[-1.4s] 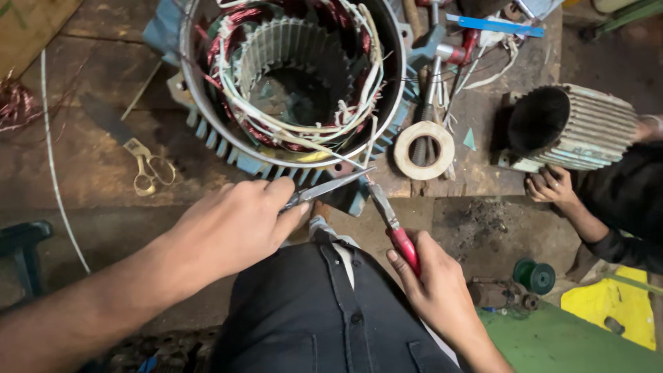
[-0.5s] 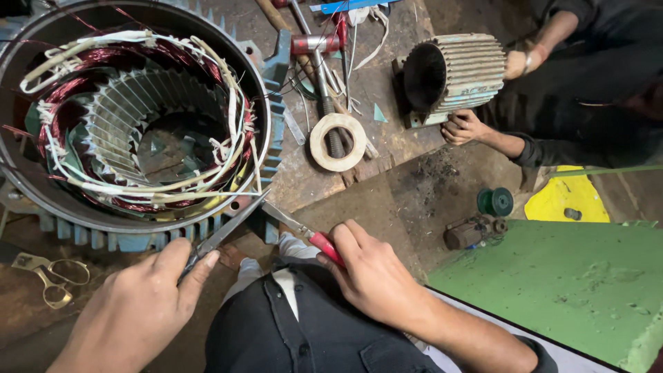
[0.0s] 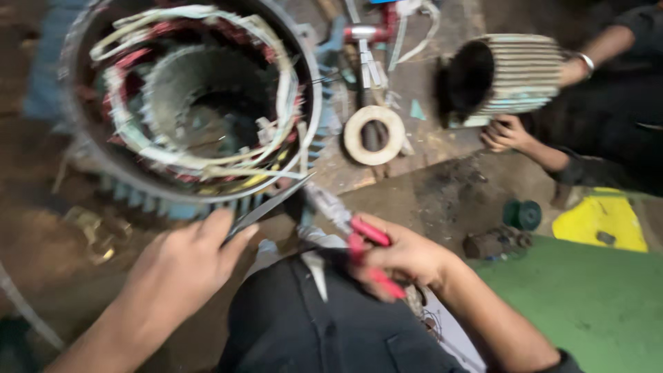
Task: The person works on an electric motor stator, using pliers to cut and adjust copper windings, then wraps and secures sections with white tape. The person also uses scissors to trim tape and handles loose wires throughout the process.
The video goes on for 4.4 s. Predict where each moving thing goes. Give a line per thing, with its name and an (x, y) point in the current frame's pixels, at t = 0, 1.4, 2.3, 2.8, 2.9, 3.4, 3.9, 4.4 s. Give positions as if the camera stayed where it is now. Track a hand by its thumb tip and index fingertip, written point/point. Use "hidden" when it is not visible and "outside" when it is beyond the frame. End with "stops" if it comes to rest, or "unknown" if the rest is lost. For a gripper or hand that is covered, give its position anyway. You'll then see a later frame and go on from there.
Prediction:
red-handled pliers: (355, 236) (365, 217) (364, 224) (367, 220) (366, 233) (368, 215) (365, 220) (377, 246)
right hand: (359, 271)/(349, 249) (365, 246)/(377, 225) (363, 248)/(374, 231) (358, 253)/(376, 225) (360, 260)/(368, 225) (356, 235)/(376, 217) (362, 248)/(381, 239) (375, 254)/(373, 261)

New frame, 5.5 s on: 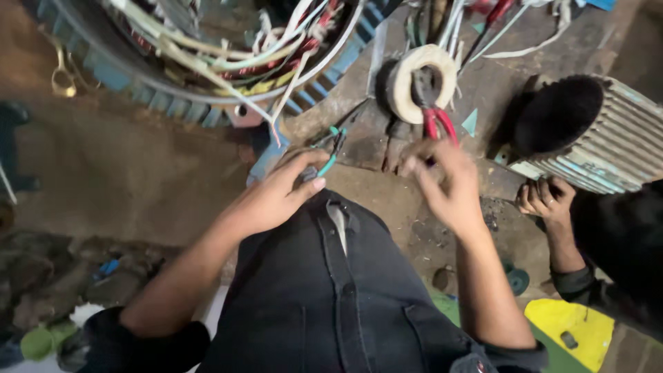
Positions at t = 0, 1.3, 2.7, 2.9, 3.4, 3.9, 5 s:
left hand: (322, 184)/(322, 147) (318, 243)/(321, 234) (331, 222)/(332, 211) (324, 227)/(322, 219) (328, 213)/(336, 211) (313, 199)/(321, 191) (325, 191)/(319, 178)
right hand: (410, 165)/(412, 163) (354, 232)/(346, 230) (344, 234)/(348, 223) (343, 232)/(353, 223) (351, 202)/(344, 199) (337, 200)/(333, 194) (342, 194)/(339, 188)

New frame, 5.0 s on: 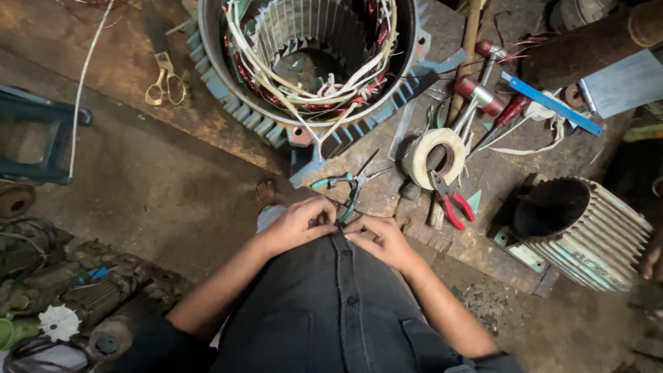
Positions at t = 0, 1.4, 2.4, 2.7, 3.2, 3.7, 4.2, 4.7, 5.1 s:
white-sleeved lead wire pair: (319, 143) (326, 134) (339, 126) (339, 124) (347, 122) (338, 122) (327, 122) (333, 117) (344, 125)
left hand: (335, 230)/(332, 218) (324, 145)/(321, 117) (333, 125)/(324, 122) (333, 120)/(327, 114) (337, 117)/(323, 120) (336, 111)/(321, 117) (316, 123)/(311, 116) (322, 112)/(317, 105) (338, 118)/(332, 124)
right hand: (348, 236)/(347, 231) (339, 142)/(336, 116) (356, 129)/(347, 114) (350, 135)/(344, 113) (360, 124)/(363, 117) (344, 125)/(350, 112) (333, 136)/(336, 113) (342, 132)/(349, 110) (351, 131)/(357, 118)

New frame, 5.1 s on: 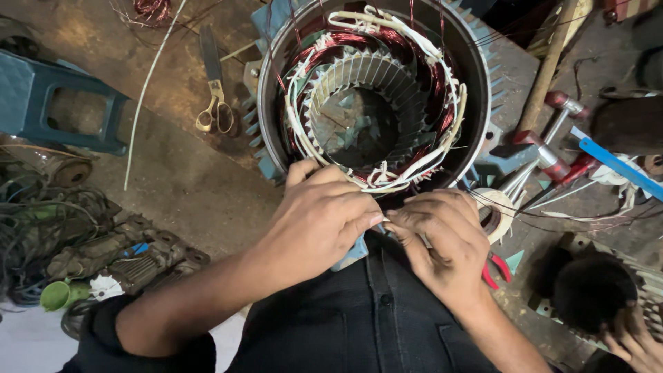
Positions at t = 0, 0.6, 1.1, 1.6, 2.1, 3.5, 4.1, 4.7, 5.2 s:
roll of white tape: (492, 214) (492, 214) (492, 214) (492, 214) (492, 214) (481, 224) (546, 215) (462, 298) (405, 311)
white-sleeved lead wire pair: (383, 219) (363, 216) (395, 217) (403, 217) (411, 211) hidden hidden hidden hidden
left hand: (378, 219)/(371, 218) (330, 219)/(345, 200) (376, 232)/(388, 212) (388, 229)/(396, 214) (401, 224)/(388, 216) (315, 239)/(308, 227) (445, 349)/(467, 339) (439, 329)/(466, 322) (385, 327)/(386, 315)
right hand: (390, 225)/(398, 218) (385, 228)/(387, 216) (407, 223)/(413, 214) (410, 222)/(417, 214) (428, 210)/(431, 206) (488, 235)/(509, 232) (509, 245)/(527, 223) (422, 315)/(451, 299) (376, 321)/(400, 304)

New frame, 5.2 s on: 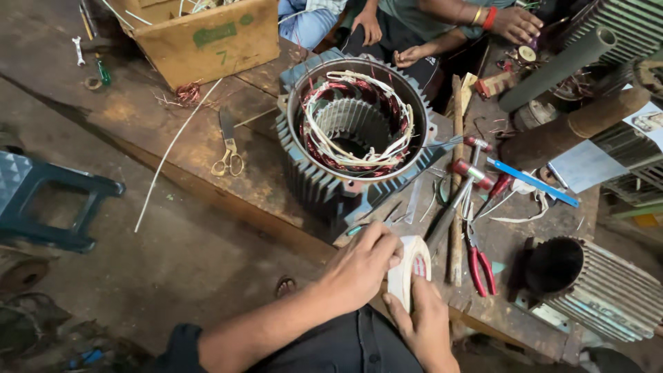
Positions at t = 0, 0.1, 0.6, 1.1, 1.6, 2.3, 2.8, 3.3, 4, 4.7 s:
roll of white tape: (410, 271) (402, 277) (386, 300) (368, 313) (354, 300) (338, 307) (336, 301) (334, 300) (405, 268) (468, 239)
strip of white tape: hidden hidden (356, 287) (337, 287) (326, 284) (313, 277) (310, 277) (325, 282) (301, 286) (349, 243)
left hand: (399, 263)/(398, 250) (391, 271)/(385, 257) (350, 278)/(343, 275) (334, 279)/(330, 250) (317, 281)/(311, 276) (323, 282)/(325, 242) (316, 287)/(319, 277) (316, 289)/(312, 285) (315, 296)/(314, 292) (332, 226)/(357, 240)
right hand: (388, 297)/(405, 277) (376, 304)/(394, 283) (362, 314)/(393, 291) (347, 336)/(374, 307) (338, 299)/(355, 280) (328, 315)/(331, 289) (327, 322)/(327, 285) (333, 325)/(332, 285) (356, 318)/(356, 296) (382, 262)/(391, 239)

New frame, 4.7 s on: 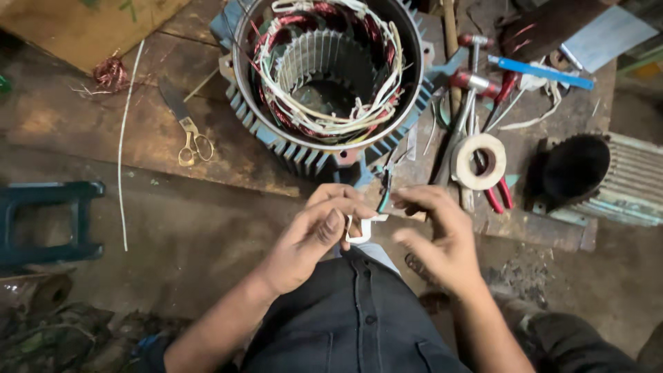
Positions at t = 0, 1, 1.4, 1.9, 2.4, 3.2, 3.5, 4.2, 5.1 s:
strip of white tape: (360, 228) (415, 221) (409, 249) (366, 255) (358, 195) (353, 173) (354, 165) (359, 120) (364, 111)
white-sleeved lead wire pair: hidden hidden hidden hidden (343, 131) (355, 125) (353, 118) hidden hidden
left hand: (337, 218)/(368, 218) (395, 233)/(419, 214) (361, 195)/(361, 189) (366, 226)/(372, 228) (322, 148)/(326, 119) (343, 134)/(346, 127) (342, 131)/(349, 127) (351, 142)/(347, 117) (332, 139)/(339, 126)
right hand: (399, 230)/(404, 201) (444, 217)/(454, 214) (444, 272)/(454, 266) (393, 210)/(371, 188) (371, 173)/(380, 156) (367, 152)/(389, 151) (371, 145)/(374, 124) (363, 110)/(351, 102) (367, 108)/(365, 107)

